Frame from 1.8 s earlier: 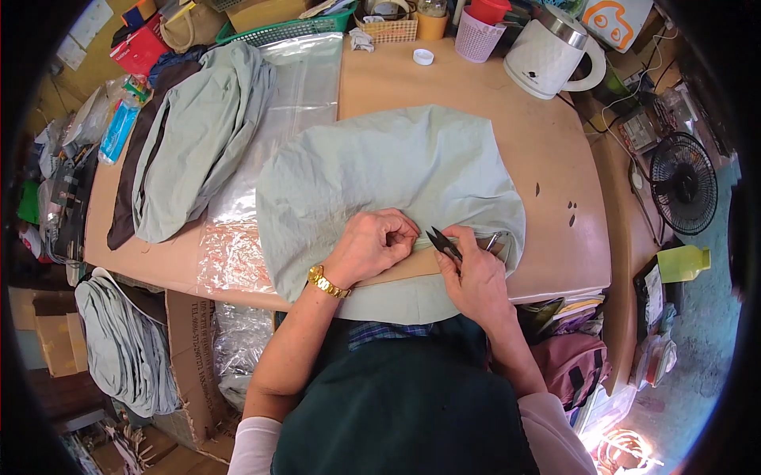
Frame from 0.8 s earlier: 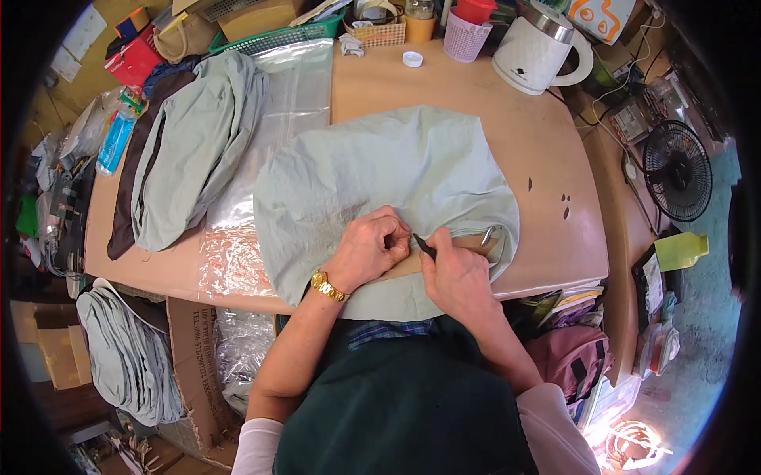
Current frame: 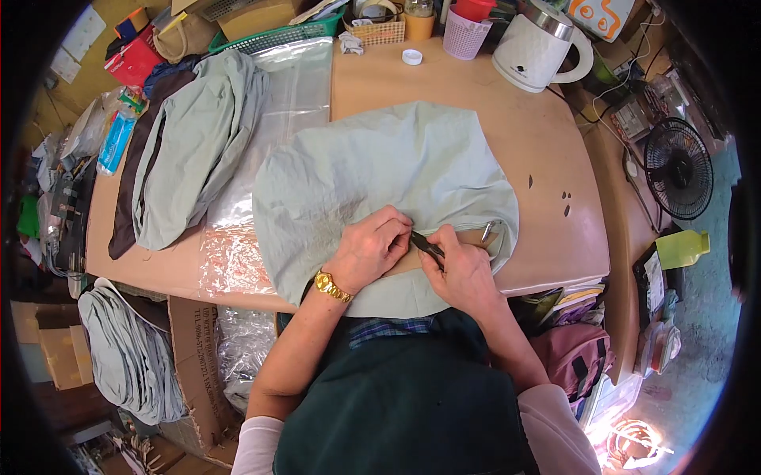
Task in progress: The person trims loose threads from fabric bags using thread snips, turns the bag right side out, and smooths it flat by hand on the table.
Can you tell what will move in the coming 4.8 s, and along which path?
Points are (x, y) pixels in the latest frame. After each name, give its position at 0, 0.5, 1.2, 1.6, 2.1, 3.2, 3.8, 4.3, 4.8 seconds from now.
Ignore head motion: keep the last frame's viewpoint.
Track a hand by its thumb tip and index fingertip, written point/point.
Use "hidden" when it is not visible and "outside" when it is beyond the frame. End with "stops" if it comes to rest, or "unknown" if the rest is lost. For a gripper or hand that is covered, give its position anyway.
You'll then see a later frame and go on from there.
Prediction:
pale green fabric shoulder bag: (383, 188) (382, 190) (366, 200) (375, 226) (390, 222) (390, 204) (392, 206) (364, 223) (377, 224)
black thread snips: (427, 247) (441, 227) (416, 104) stops
left hand: (403, 239)/(403, 233) (289, 233)/(292, 246) (334, 280)/(318, 241) (271, 301)/(243, 251) (269, 193)/(274, 193) (286, 275)/(273, 254) (283, 234)/(266, 223) (282, 272)/(273, 273) (302, 210)/(300, 210)
right hand: (425, 254)/(437, 243) (442, 248)/(439, 225) (445, 242)/(431, 197) (486, 259)/(475, 222) (506, 151)/(516, 137) (518, 240)/(516, 232) (514, 216)/(523, 200) (487, 247)/(491, 240) (477, 245)/(480, 240)

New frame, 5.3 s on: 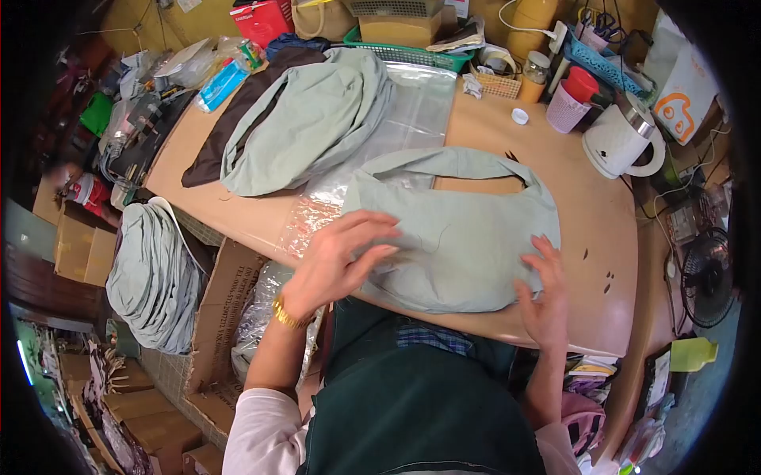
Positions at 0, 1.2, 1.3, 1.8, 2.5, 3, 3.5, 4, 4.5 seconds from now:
pale green fabric shoulder bag: (458, 247) (452, 247) (453, 248) (463, 253) (473, 254) (486, 260) (503, 250) (494, 263) (477, 258)
left hand: (389, 261)/(394, 231) (248, 144)/(245, 139) (282, 162)/(279, 150) (378, 246)/(378, 220) (354, 196)/(358, 201) (395, 218)/(395, 222) (437, 285)/(436, 270) (429, 289)/(411, 300) (394, 221)/(391, 220)
right hand: (519, 285)/(528, 260) (485, 297)/(496, 258) unknown

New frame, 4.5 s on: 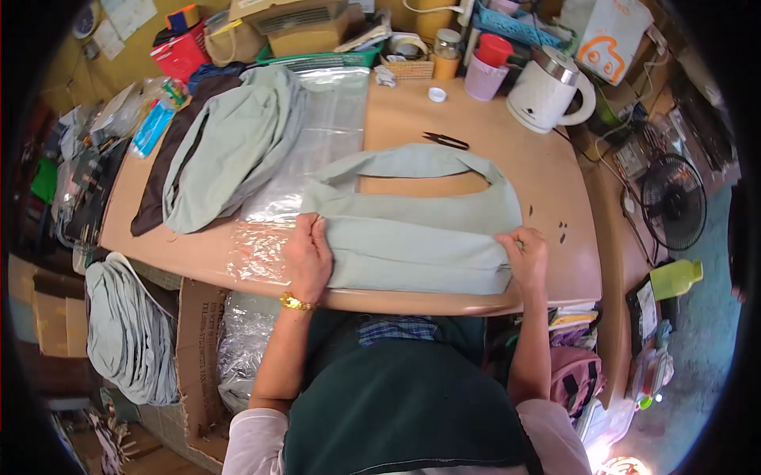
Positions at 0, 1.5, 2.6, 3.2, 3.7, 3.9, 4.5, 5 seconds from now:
pale green fabric shoulder bag: (414, 240) (444, 249) (436, 242) (446, 230) (438, 227) stops
left hand: (322, 223)/(320, 223) (516, 229)/(501, 228) (335, 203)/(330, 213) (353, 228)/(330, 173) (340, 247)/(344, 247) (338, 250)/(343, 250) (405, 272)/(415, 257) (415, 277)/(426, 218)
right hand: (490, 243)/(506, 234) (496, 270)/(503, 258) (527, 230)/(526, 233) (520, 256)/(541, 220) (522, 269)/(522, 268) (522, 274)/(524, 270) (521, 273)/(521, 268) (466, 233)/(482, 200)

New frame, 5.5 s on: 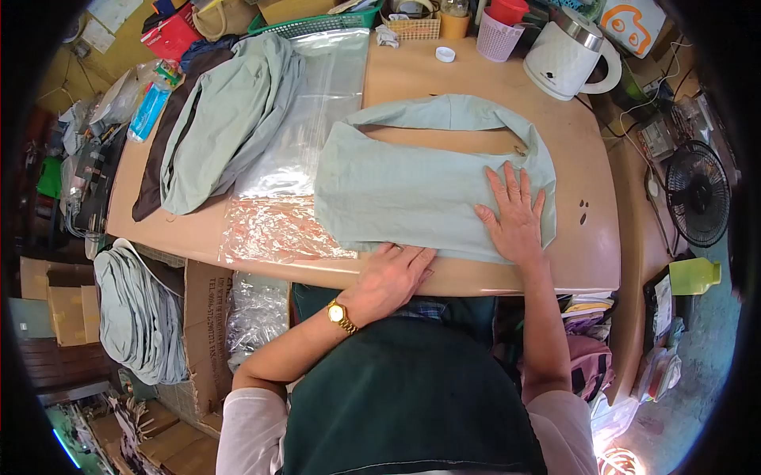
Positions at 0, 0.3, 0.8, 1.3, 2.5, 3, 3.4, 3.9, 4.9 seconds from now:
pale green fabric shoulder bag: (434, 199) (434, 203) (436, 211) (428, 227) (431, 229) (435, 226) (432, 228) (427, 225) (371, 172)
left hand: (426, 272)/(435, 245) (349, 279)/(355, 252) (341, 270)/(344, 260) (407, 230)/(368, 177) unknown
right hand: (476, 208)/(492, 171) (475, 210)/(491, 171) (469, 239)/(497, 178) (457, 269)/(477, 208) (489, 164)/(492, 164) (474, 178)/(473, 178) (498, 162)/(498, 164) (485, 161)/(492, 140) (486, 189)/(482, 166)

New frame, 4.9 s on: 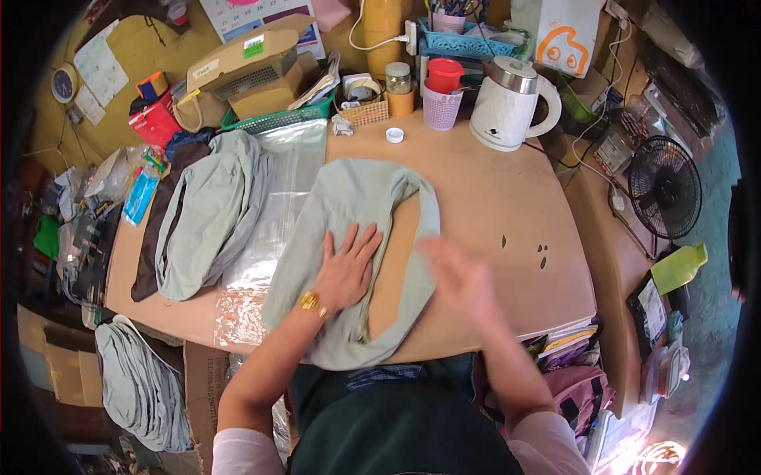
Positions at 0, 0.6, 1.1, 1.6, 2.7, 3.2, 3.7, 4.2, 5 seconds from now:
pale green fabric shoulder bag: (335, 261) (326, 275) (320, 277) (321, 274) (332, 263) (326, 269) (342, 257) (338, 245) (337, 239)
left hand: (363, 265)/(374, 234) (422, 240)/(397, 237) (377, 216)/(367, 221) (376, 217)/(368, 223) (381, 284)/(364, 284) (366, 202)/(355, 218) (391, 278)/(369, 280) (377, 245)/(358, 263) (377, 293)/(367, 281)
right hand: (427, 267)/(421, 248) (409, 209)/(410, 215) (391, 220)/(399, 232) (400, 205)/(397, 213) (397, 206)/(389, 212) (385, 219)/(376, 228) (416, 195)/(403, 202) (386, 239)/(376, 243) (401, 243)/(398, 242)

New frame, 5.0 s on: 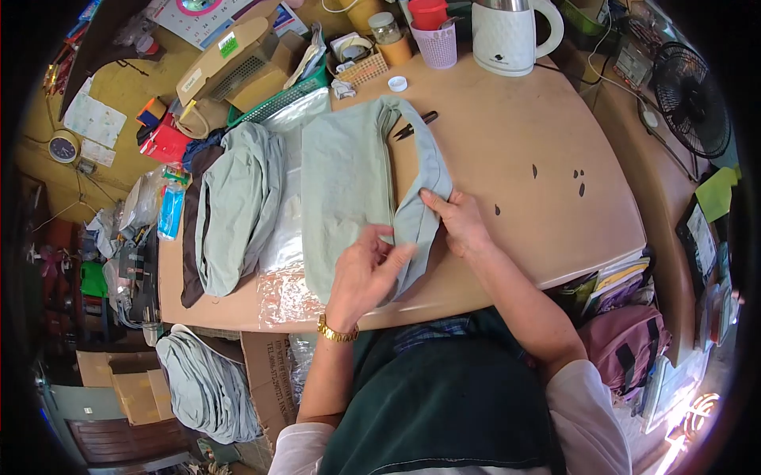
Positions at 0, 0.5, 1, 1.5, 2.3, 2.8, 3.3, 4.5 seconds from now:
pale green fabric shoulder bag: (352, 199) (349, 201) (344, 202) (403, 220) (431, 255) (426, 250) (423, 253) (407, 255)
left hand: (402, 248)/(391, 237) (400, 243)/(393, 251) (401, 227)/(396, 228) (414, 252)/(406, 238) (377, 256)/(367, 219) (353, 304)/(355, 305) (400, 289)/(383, 248) (390, 287)/(367, 241)
right hand: (420, 190)/(419, 190) (416, 228)/(413, 236) (422, 227)/(421, 227) (458, 257)/(466, 217) (450, 178)/(452, 162) (481, 273)/(481, 215) (479, 302)/(471, 216) (466, 252)/(471, 212)

